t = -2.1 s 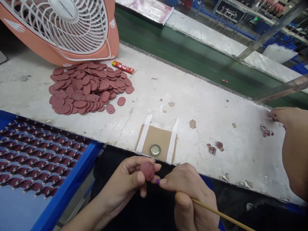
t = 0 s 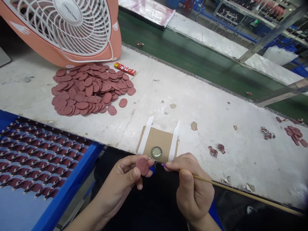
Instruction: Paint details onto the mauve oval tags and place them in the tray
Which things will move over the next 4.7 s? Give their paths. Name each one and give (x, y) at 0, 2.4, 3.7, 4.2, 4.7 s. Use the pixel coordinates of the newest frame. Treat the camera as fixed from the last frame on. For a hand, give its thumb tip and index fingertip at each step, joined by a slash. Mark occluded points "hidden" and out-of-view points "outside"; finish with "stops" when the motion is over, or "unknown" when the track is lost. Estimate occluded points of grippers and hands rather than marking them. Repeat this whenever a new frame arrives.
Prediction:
wooden stick with purple needle tip: (231, 189) (265, 200) (241, 230) outside (219, 229)
mauve oval tag: (142, 167) (162, 171) (164, 211) (166, 203) (166, 196)
small maroon figurine: (140, 45) (209, 161) (192, 198) (178, 201) (174, 194)
left hand: (143, 168)/(147, 159) (162, 169)/(164, 165) (161, 214)/(168, 193) (166, 199)/(173, 200) (167, 191)/(171, 196)
right hand: (181, 170)/(168, 167) (207, 167)/(204, 156) (194, 205)/(196, 197) (183, 211)/(183, 204) (178, 203)/(175, 198)

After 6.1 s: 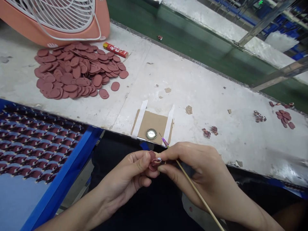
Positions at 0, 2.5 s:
wooden stick with purple needle tip: (193, 186) (171, 162)
mauve oval tag: (152, 161) (143, 173)
small maroon figurine: (157, 161) (148, 190)
left hand: (155, 156)/(156, 160) (147, 187)/(149, 163)
right hand: (163, 165)/(158, 164) (157, 171)/(147, 170)

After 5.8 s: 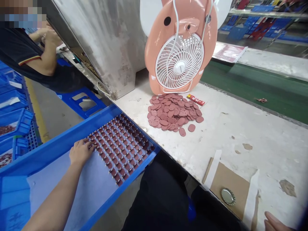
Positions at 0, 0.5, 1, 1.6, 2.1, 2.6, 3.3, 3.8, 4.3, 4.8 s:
mauve oval tag: hidden hidden (169, 155) outside (230, 217) (240, 217) (247, 224) (231, 209) (233, 210) (236, 213)
left hand: (95, 145)/(93, 141) (151, 131)/(154, 122) (166, 154)/(172, 152) outside (231, 216)/(235, 215) (244, 219)/(245, 208) (249, 227)/(253, 216) (235, 211)/(236, 201) (238, 211)/(238, 202) (239, 214)/(241, 204)

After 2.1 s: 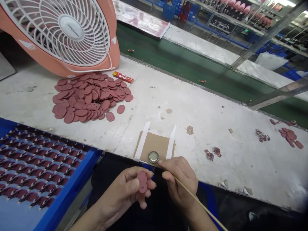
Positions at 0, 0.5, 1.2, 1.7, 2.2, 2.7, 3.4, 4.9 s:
wooden stick with purple needle tip: (193, 196) (228, 198) (215, 209) (209, 177) (214, 192) (210, 196) (214, 176) (211, 104)
mauve oval tag: (142, 182) (146, 177) (149, 180) (142, 174) (143, 174) (144, 176) (142, 173) hidden
left hand: (140, 181)/(150, 175) (147, 178)/(153, 167) (149, 183)/(156, 170) (144, 175)/(148, 164) (145, 174)/(150, 164) (145, 176)/(151, 165) (143, 172)/(148, 163) unknown
right hand: (165, 174)/(158, 163) (202, 190)/(180, 184) (180, 199)/(164, 194) (171, 161)/(163, 161) (183, 184)/(165, 183) (171, 185)/(157, 186) (173, 164)/(162, 165) (199, 79)/(197, 82)

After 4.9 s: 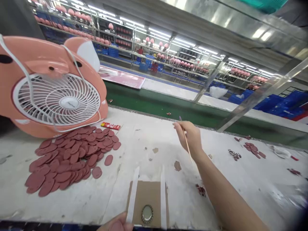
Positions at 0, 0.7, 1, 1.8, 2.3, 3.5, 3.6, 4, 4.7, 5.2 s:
wooden stick with purple needle tip: (187, 142) (179, 117) (197, 140) outside outside outside outside outside outside outside
small maroon figurine: (169, 114) (176, 114) (171, 131) outside outside outside outside outside outside outside
right hand: (173, 125)/(173, 126) (174, 112)/(174, 111) (169, 132)/(168, 129) outside outside outside outside outside outside outside

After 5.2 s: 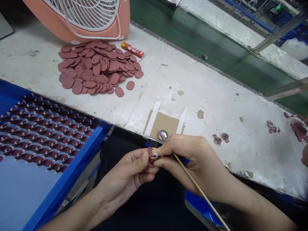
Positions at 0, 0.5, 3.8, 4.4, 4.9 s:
wooden stick with purple needle tip: (196, 184) (194, 181) hidden hidden (183, 157)
mauve oval tag: (151, 157) (150, 157) (2, 167) outside outside
small maroon figurine: (154, 157) (157, 160) outside outside outside
left hand: (156, 157)/(156, 157) (152, 156)/(156, 155) (3, 167)/outside (40, 115)/(30, 97) (102, 135)/(108, 133)
right hand: (157, 158)/(154, 160) (157, 173)/(155, 150) unknown

